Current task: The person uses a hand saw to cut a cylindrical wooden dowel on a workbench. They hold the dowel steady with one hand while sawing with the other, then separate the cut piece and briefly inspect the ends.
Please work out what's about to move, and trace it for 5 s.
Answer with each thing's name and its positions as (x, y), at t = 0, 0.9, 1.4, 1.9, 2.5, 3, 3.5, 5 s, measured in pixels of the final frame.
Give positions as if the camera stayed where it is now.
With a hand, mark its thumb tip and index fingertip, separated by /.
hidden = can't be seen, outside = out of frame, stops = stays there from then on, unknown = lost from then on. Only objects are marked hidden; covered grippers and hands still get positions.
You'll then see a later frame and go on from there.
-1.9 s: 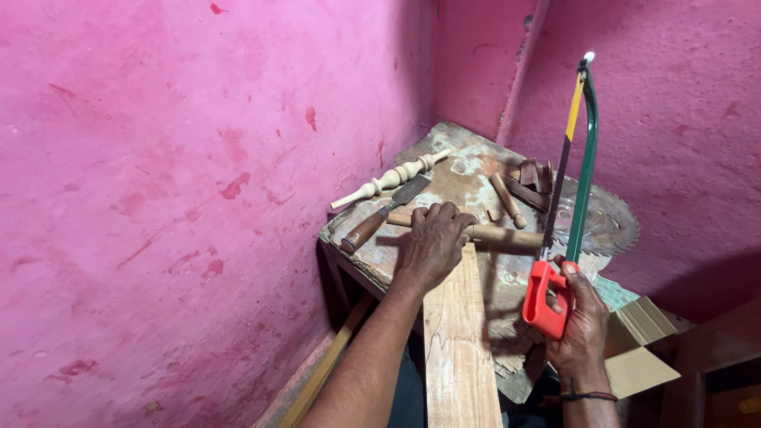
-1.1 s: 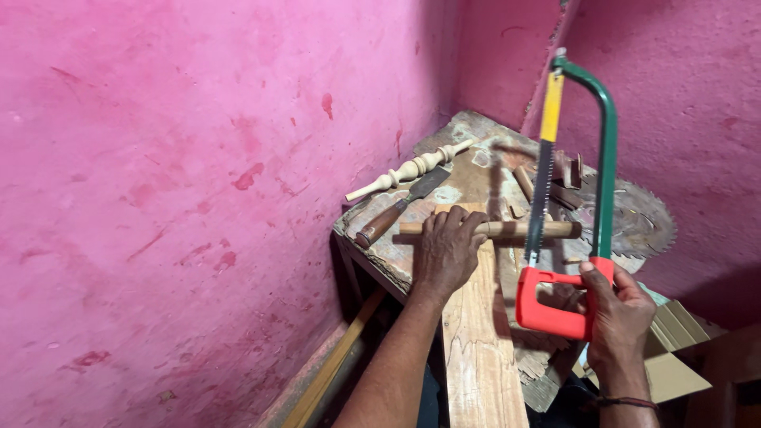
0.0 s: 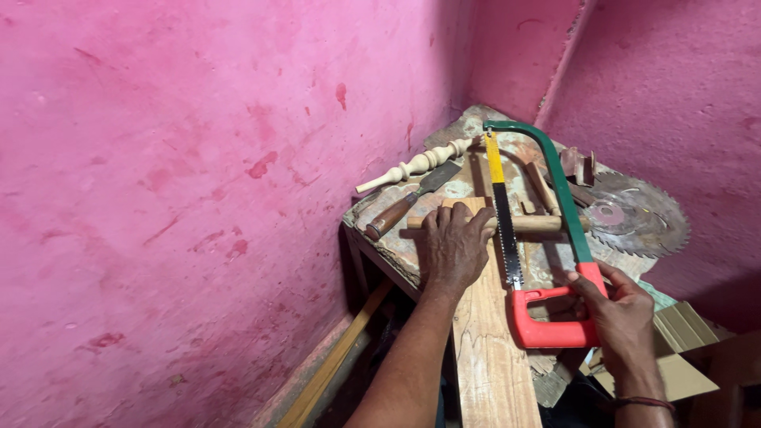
green hacksaw with red handle: (572, 224) (574, 225) (570, 219) (576, 208) (563, 198) (525, 204) (523, 204) (510, 185)
right hand: (572, 279)/(583, 263) (622, 299)/(597, 296) (639, 292)/(631, 311) (634, 286)/(624, 300) (592, 279)/(592, 234) (530, 282)/(555, 240) (524, 279)/(550, 238) (545, 250)/(537, 217)

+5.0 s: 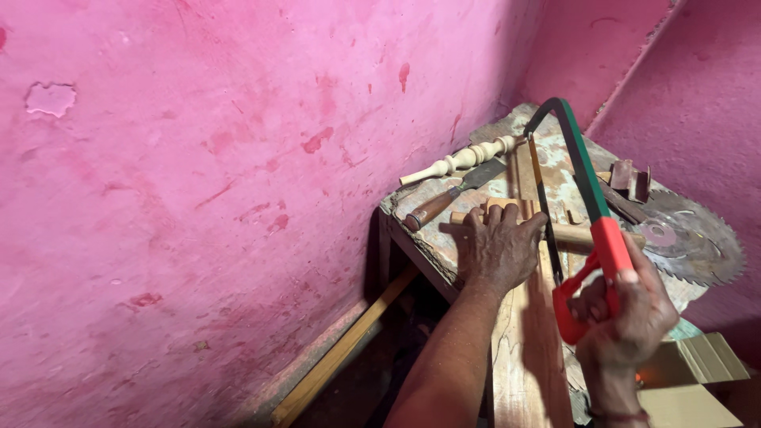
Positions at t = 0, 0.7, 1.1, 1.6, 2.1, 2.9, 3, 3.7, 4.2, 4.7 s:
green hacksaw with red handle: (593, 196) (592, 174) (595, 190) (602, 193) (587, 164) (586, 161) (590, 163) (589, 165) (607, 217) (593, 179)
right hand: (628, 271)/(616, 234) (627, 234)/(618, 204) (629, 271)/(627, 233) (633, 274)/(630, 236) (614, 222)/(609, 190) (613, 220)/(609, 188) (615, 221)/(610, 190) (614, 227)/(612, 195) (641, 304)/(636, 260) (620, 243)/(615, 207)

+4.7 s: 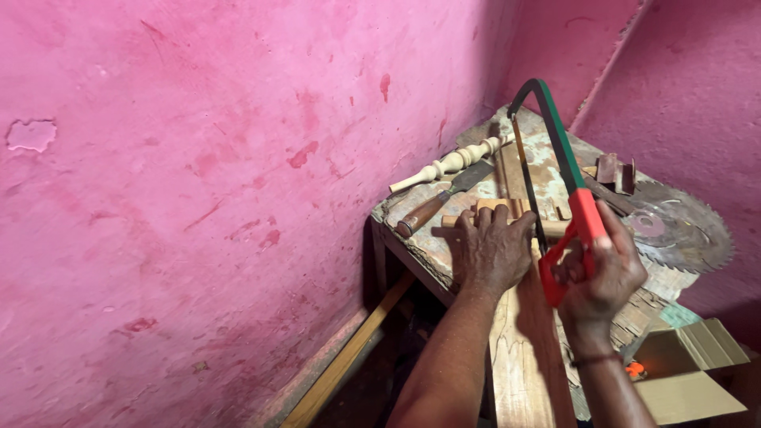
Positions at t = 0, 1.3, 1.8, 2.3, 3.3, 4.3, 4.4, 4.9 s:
right hand: (602, 237)/(596, 202) (594, 257)/(586, 216) (591, 261)/(590, 219) (593, 261)/(591, 218) (586, 263)/(586, 217) (585, 263)/(581, 218) (584, 263)/(580, 217) (583, 266)/(581, 212)

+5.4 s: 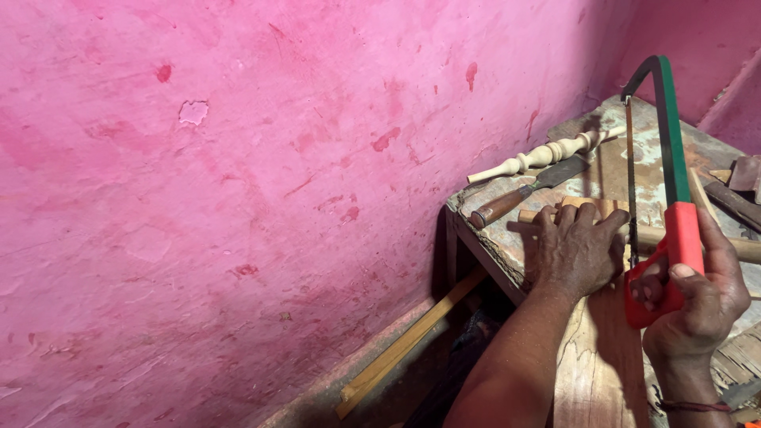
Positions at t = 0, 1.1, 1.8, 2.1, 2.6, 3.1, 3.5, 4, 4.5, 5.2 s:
right hand: (682, 271)/(689, 213) (682, 275)/(692, 218) (707, 268)/(706, 214) (712, 268)/(707, 210) (709, 267)/(708, 209) (703, 265)/(702, 209) (701, 273)/(706, 217) (706, 253)/(711, 201) (705, 250)/(712, 199) (711, 262)/(712, 211)

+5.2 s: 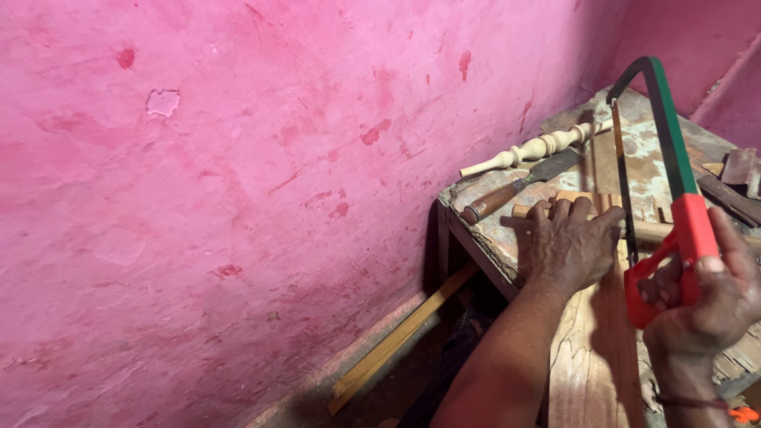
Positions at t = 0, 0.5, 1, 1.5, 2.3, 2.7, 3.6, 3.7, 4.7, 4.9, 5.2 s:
green hacksaw with red handle: (680, 178) (688, 173) (681, 170) (695, 169) (696, 163) (707, 200) (703, 196) (694, 176) (695, 162) (705, 207) (692, 164)
right hand: (713, 263)/(713, 209) (722, 253)/(718, 207) (714, 248)/(710, 201) (733, 267)/(732, 213) (730, 258)/(728, 201) (753, 317)/(749, 255) (746, 305)/(736, 247) (736, 274)/(726, 221) (738, 246)/(726, 198) (751, 320)/(743, 256) (734, 254)/(723, 203)

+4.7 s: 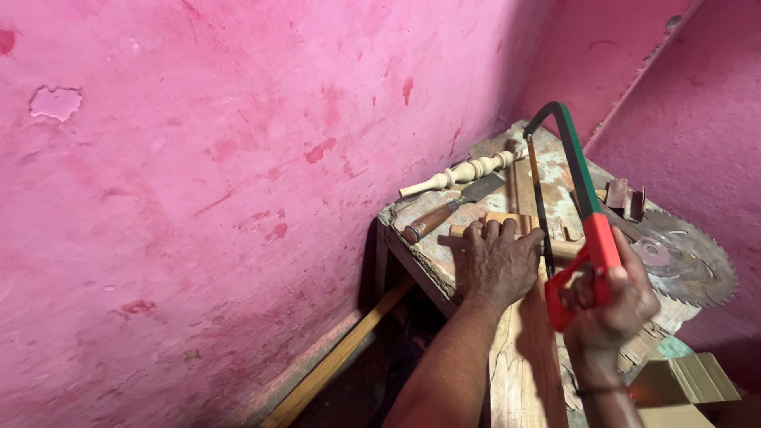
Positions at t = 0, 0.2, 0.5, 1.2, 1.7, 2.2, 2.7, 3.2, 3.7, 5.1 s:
green hacksaw with red handle: (586, 197) (595, 236) (584, 198) (595, 230) (597, 237) (596, 239) (591, 237) (581, 193) (582, 208) (593, 241)
right hand: (620, 269)/(608, 227) (633, 333)/(623, 277) (617, 276)/(607, 232) (630, 331)/(623, 276) (626, 336)/(623, 280) (626, 338)/(622, 281) (623, 335)/(618, 281) (619, 261)/(603, 222) (618, 289)/(610, 247) (636, 346)/(627, 295)

